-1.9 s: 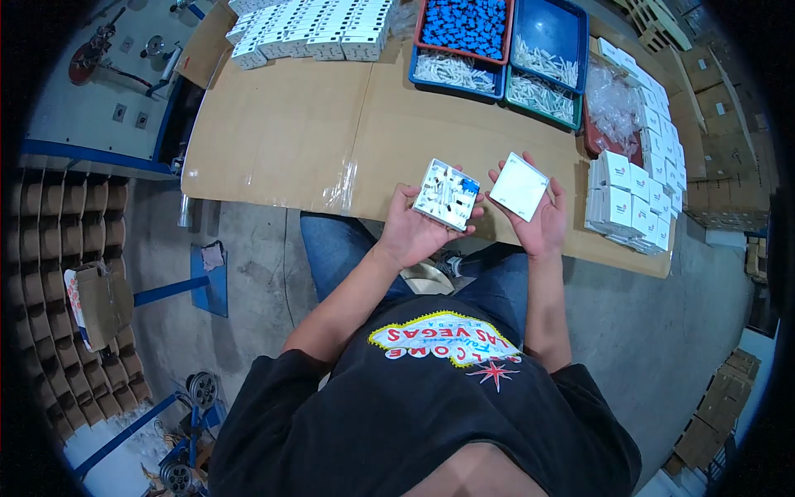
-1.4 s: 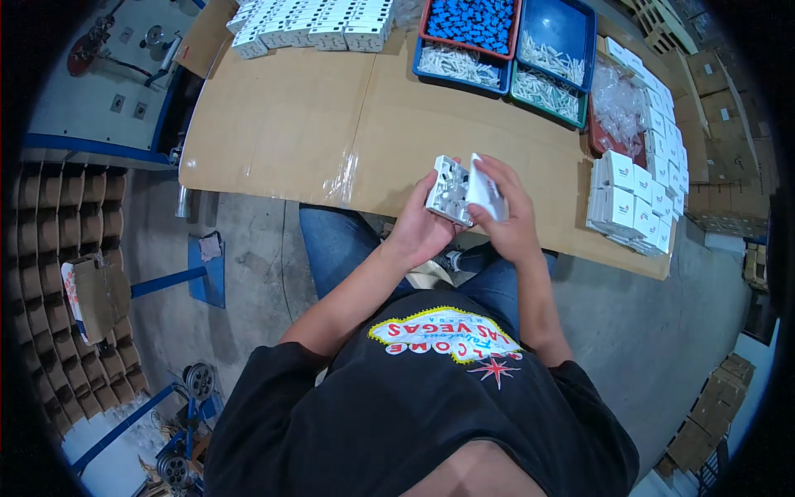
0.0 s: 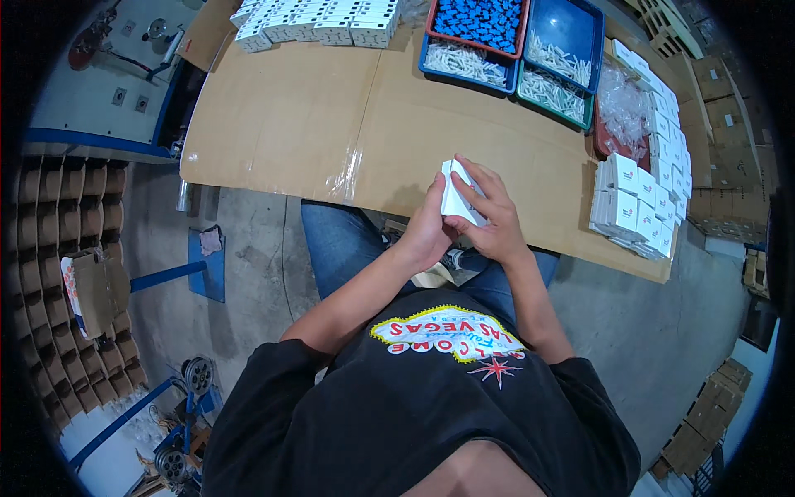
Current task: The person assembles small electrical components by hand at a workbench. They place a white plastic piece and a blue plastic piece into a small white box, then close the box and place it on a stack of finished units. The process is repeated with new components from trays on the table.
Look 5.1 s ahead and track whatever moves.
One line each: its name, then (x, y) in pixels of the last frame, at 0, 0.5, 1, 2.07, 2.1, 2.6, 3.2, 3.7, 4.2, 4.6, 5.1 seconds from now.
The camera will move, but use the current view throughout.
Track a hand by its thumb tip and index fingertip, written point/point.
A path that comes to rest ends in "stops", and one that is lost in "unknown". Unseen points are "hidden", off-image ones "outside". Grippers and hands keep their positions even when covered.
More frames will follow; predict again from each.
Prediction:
white plastic box base with inner parts: (455, 196) (451, 199) (448, 212) (451, 205) (451, 205) (451, 204) (445, 207) (436, 208) (444, 205) (445, 185) (471, 204)
white square lid with logo: (466, 194) (460, 196) (461, 197) (456, 172) (455, 172) (452, 181) (447, 194) (439, 201) (451, 193) (446, 179) (470, 210)
left hand: (437, 174)/(467, 176) (438, 179)/(467, 183) (416, 163)/(469, 180) (414, 166)/(473, 186) (414, 166)/(472, 185) (410, 164)/(470, 181) (419, 171)/(465, 188) (413, 171)/(454, 185) (426, 163)/(464, 174) (436, 175)/(447, 168) (471, 224)/(474, 184)
right hand: (447, 222)/(450, 177) (445, 222)/(447, 179) (463, 229)/(456, 177) (461, 170)/(442, 161) (459, 171)/(441, 162) (449, 178)/(434, 171) (443, 191)/(436, 189) (440, 208)/(430, 183) (447, 211)/(439, 174) (460, 199)/(465, 181) (480, 223)/(486, 190)

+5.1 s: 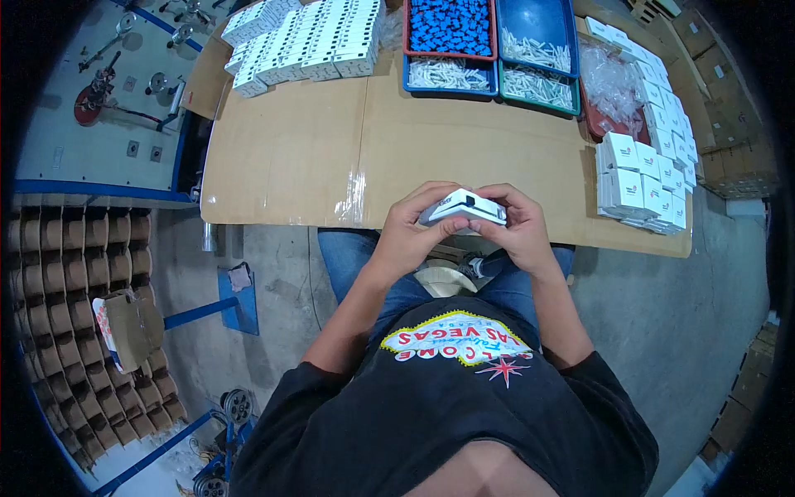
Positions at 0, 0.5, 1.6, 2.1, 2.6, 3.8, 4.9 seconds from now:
left hand: (464, 227)/(461, 189) (453, 231)/(455, 198) (462, 230)/(466, 202) (461, 233)/(465, 205) (454, 231)/(457, 201) (441, 237)/(445, 204) (455, 234)/(454, 192)
right hand: (474, 226)/(475, 193) (473, 234)/(476, 205) (468, 232)/(466, 201) (474, 232)/(472, 202) (474, 224)/(477, 180) (468, 241)/(469, 207) (472, 233)/(467, 207)

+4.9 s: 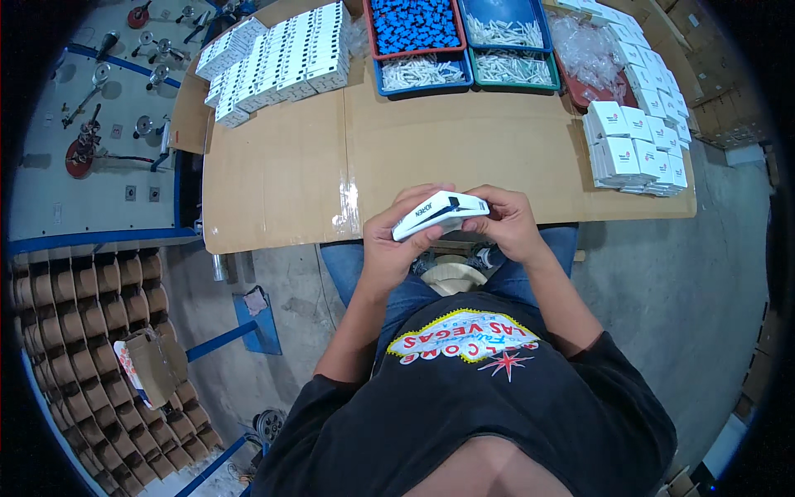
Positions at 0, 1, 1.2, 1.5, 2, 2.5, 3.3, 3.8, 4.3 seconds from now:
white plastic box base with inner parts: (440, 212) (440, 223) (441, 218) (443, 211) (460, 178) (462, 171) (319, 64) (266, 25) (259, 26)
white square lid with logo: (442, 221) (443, 229) (445, 224) (444, 211) (462, 172) (470, 166) (330, 58) (268, 21) (260, 22)
left hand: (445, 233)/(437, 191) (450, 237)/(444, 203) (446, 226)/(443, 197) (424, 196)/(439, 187) (408, 205)/(425, 170) (374, 193)/(374, 182) (349, 174)/(328, 169) (355, 177)/(329, 170) (355, 176)/(332, 171)
right hand: (463, 229)/(455, 203) (451, 235)/(441, 198) (452, 224)/(444, 187) (457, 201)/(452, 191) (459, 192)/(456, 172) (466, 189)/(464, 171) (338, 61)/(341, 46) (276, 20)/(277, 11) (266, 21)/(270, 12)

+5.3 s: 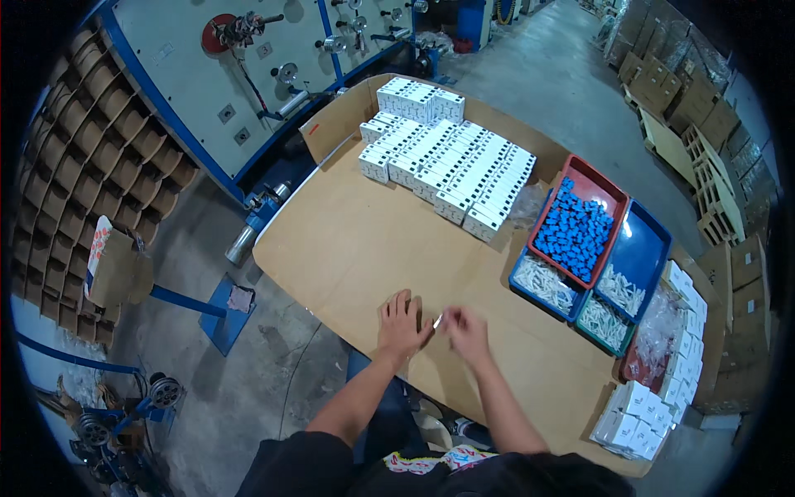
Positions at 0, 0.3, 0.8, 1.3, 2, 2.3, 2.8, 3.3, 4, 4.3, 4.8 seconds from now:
white plastic box with logo lid: hidden hidden (668, 443) (662, 428) (672, 460) (666, 471) (609, 477) (575, 480) (568, 476) stops
left hand: (428, 320)/(416, 297) (428, 311)/(418, 292) (389, 350)/(377, 332) (338, 358)/(352, 361) (382, 394)/(360, 373) (461, 426)/(458, 403) (564, 431)/(568, 415) (552, 428)/(558, 422) (543, 412)/(549, 412) (545, 412)/(552, 414) (542, 421)/(547, 414)
right hand: (448, 312)/(446, 314) (470, 414)/(469, 410) (579, 430)/(581, 424) (653, 414)/(661, 416) (660, 455)/(667, 459) (648, 463)/(656, 473) (600, 454)/(616, 439) (558, 449)/(575, 426) (518, 461)/(558, 422) (521, 457)/(554, 422) (532, 462)/(554, 420)

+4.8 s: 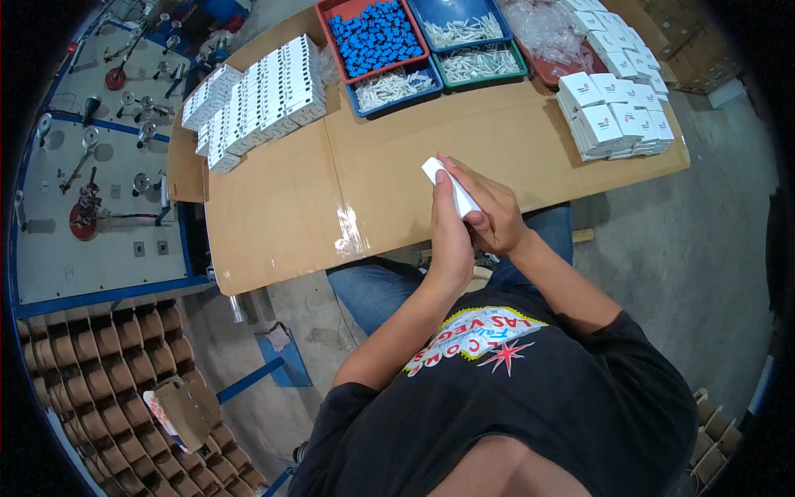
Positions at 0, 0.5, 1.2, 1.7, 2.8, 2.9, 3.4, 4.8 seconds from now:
left hand: (437, 173)/(459, 166) (440, 179)/(458, 170) (436, 179)/(460, 175) (442, 180)/(446, 166) (444, 176)/(470, 175) (443, 177)/(470, 176) (444, 178)/(471, 177) (443, 182)/(435, 155)
right hand: (467, 216)/(450, 161) (477, 212)/(453, 166) (480, 203)/(450, 168) (455, 191)/(444, 162) (460, 200)/(454, 167) (461, 198)/(454, 167) (463, 196)/(454, 169) (453, 227)/(450, 155)

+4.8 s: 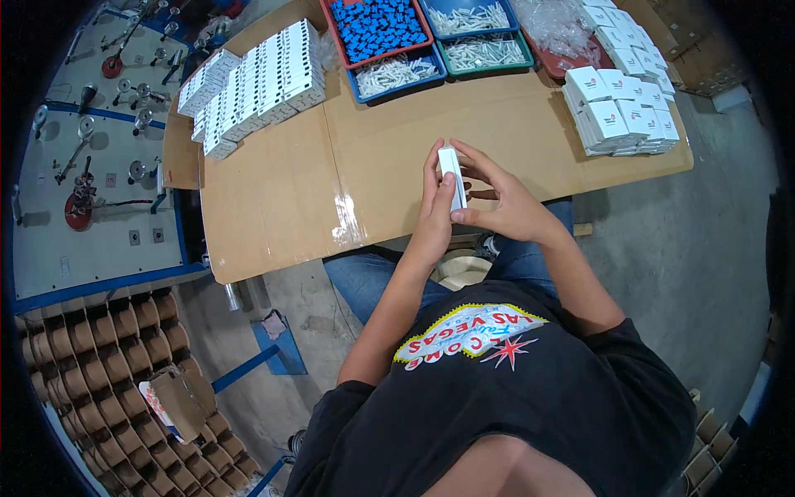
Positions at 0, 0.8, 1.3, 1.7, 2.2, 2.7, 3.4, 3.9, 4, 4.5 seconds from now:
left hand: (447, 171)/(438, 143) (463, 187)/(444, 145) (468, 195)/(442, 149) (468, 200)/(441, 154) (443, 185)/(443, 151) (431, 171)/(466, 179) (433, 172)/(463, 179) (440, 177)/(460, 172) (440, 180)/(454, 169) (452, 185)/(427, 150)
right hand: (456, 218)/(455, 144) (463, 223)/(455, 147) (465, 225)/(454, 148) (466, 230)/(453, 155) (458, 214)/(453, 148) (450, 222)/(452, 163) stops

